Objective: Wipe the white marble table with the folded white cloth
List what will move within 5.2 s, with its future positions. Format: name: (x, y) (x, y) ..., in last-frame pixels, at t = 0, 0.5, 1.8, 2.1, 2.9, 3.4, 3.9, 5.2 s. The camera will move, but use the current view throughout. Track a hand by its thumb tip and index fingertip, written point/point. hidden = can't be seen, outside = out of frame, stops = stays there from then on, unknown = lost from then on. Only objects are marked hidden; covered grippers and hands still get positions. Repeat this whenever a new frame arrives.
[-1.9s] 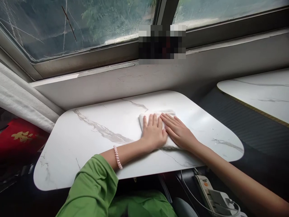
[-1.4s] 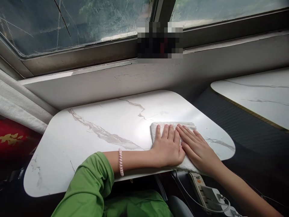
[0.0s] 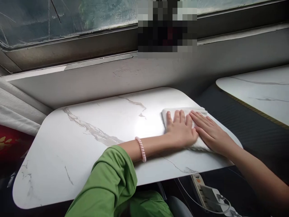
folded white cloth: (187, 128) (210, 141) (173, 99) (188, 114) (181, 131) (147, 100) (144, 101) (141, 122)
left hand: (196, 127)/(188, 115) (221, 142)/(212, 125) (179, 98)/(175, 91) (194, 113)/(189, 103) (189, 130)/(185, 119) (148, 96)/(148, 91) (147, 98)/(146, 93) (142, 117)/(140, 107)
right hand: (196, 125)/(187, 113) (218, 139)/(210, 121) (180, 97)/(174, 91) (195, 112)/(189, 104) (188, 130)/(182, 117) (151, 98)/(148, 92) (149, 99)/(146, 93) (143, 118)/(138, 107)

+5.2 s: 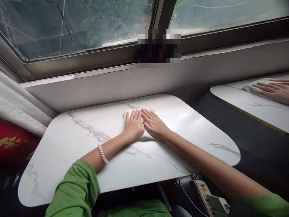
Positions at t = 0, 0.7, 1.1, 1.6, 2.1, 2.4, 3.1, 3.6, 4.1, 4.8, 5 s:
folded white cloth: (141, 125) (130, 109) (134, 134) (133, 170) (112, 128) (109, 113) (109, 133) (105, 174) (93, 139) (89, 119) (87, 136)
left hand: (142, 121)/(141, 112) (130, 106)/(129, 100) (135, 132)/(134, 121) (136, 172)/(134, 149) (111, 123)/(112, 115) (106, 110)/(109, 106) (107, 129)/(108, 120) (104, 172)/(106, 153) (92, 135)/(94, 125) (86, 118)/(88, 112) (85, 132)/(88, 123)
right hand: (144, 121)/(138, 111) (132, 107)/(130, 100) (137, 132)/(134, 120) (135, 170)/(130, 149) (112, 125)/(112, 115) (108, 111)/(108, 104) (109, 131)/(107, 119) (105, 177)/(98, 157) (93, 137)/(90, 124) (86, 119)/(89, 111) (84, 135)/(87, 122)

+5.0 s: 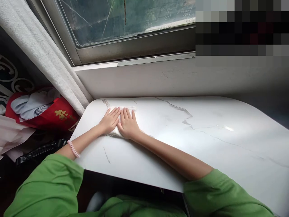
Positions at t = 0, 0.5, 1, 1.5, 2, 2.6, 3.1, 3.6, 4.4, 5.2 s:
folded white cloth: (120, 123) (110, 154) (100, 114) (100, 106) (87, 139) (92, 133) (103, 105) (105, 121) (126, 132) (138, 110)
left hand: (118, 119)/(121, 111) (108, 151)/(112, 135) (99, 112)/(102, 105) (98, 105)/(101, 99) (84, 136)/(88, 124) (90, 129)/(94, 119) (102, 103)/(104, 98) (103, 119)/(105, 110) (125, 129)/(127, 118) (137, 108)/(139, 101)
right hand: (118, 121)/(121, 110) (107, 156)/(107, 137) (98, 113)/(101, 104) (97, 105)/(101, 98) (83, 138)/(88, 124) (90, 128)/(93, 119) (103, 101)/(103, 97) (105, 119)/(104, 109) (127, 128)/(125, 117) (140, 108)/(140, 100)

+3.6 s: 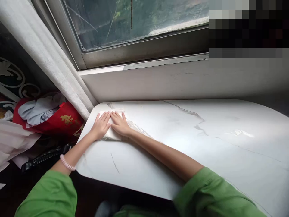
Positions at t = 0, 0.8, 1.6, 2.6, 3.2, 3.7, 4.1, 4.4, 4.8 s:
folded white cloth: (112, 125) (134, 138) (145, 113) (181, 160) (171, 108) (197, 138) (227, 180) (212, 144) (197, 108)
left hand: (109, 124)/(111, 115) (133, 134)/(134, 123) (144, 112)/(146, 105) (186, 158)/(181, 138) (173, 103)/(173, 99) (204, 136)/(197, 122) (248, 190)/(229, 159) (219, 143)/(215, 126) (202, 106)/(201, 98)
right hand: (111, 124)/(110, 113) (135, 133)/(132, 121) (147, 112)/(146, 103) (184, 154)/(177, 133) (175, 104)/(171, 97) (203, 134)/(195, 120) (240, 181)/(244, 158) (219, 139)/(212, 122) (206, 106)/(199, 97)

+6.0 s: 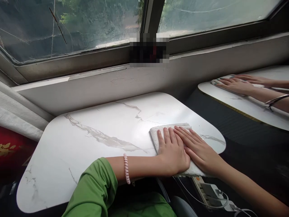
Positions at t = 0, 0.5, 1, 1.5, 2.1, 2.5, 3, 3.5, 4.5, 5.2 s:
folded white cloth: (177, 149) (155, 109) (149, 101) (188, 128) (181, 118) (161, 99) (168, 103) (203, 141) (144, 104) (150, 116)
left hand: (188, 151)/(176, 133) (159, 107)/(155, 100) (153, 100)/(150, 94) (198, 127)/(187, 116) (188, 117)/(181, 107) (164, 96)/(162, 91) (172, 102)/(168, 95) (214, 142)/(203, 126) (146, 103)/(144, 97) (154, 114)/(149, 106)
right hand: (184, 147)/(177, 131) (159, 106)/(153, 99) (154, 99)/(149, 95) (196, 126)/(188, 113) (187, 114)/(178, 105) (166, 95)/(161, 91) (173, 101)/(167, 95) (213, 140)/(203, 125) (148, 102)/(144, 96) (154, 112)/(148, 104)

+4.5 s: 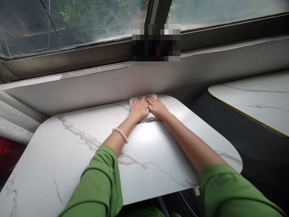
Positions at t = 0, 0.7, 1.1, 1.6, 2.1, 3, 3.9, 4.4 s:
folded white cloth: (144, 108) (150, 122) (168, 164) (146, 145) (119, 112) (132, 181) (99, 124) (97, 122)
left hand: (147, 108)/(146, 100) (155, 121)/(151, 111) (179, 170)/(170, 146) (150, 145)/(147, 129) (117, 106)/(118, 102) (136, 178)/(135, 155) (97, 120)/(98, 113) (95, 120)/(95, 112)
right hand: (149, 105)/(145, 99) (156, 119)/(149, 108) (178, 163)/(173, 145) (152, 141)/(146, 126) (121, 108)/(120, 102) (137, 176)/(135, 159) (98, 122)/(98, 112) (97, 121)/(97, 112)

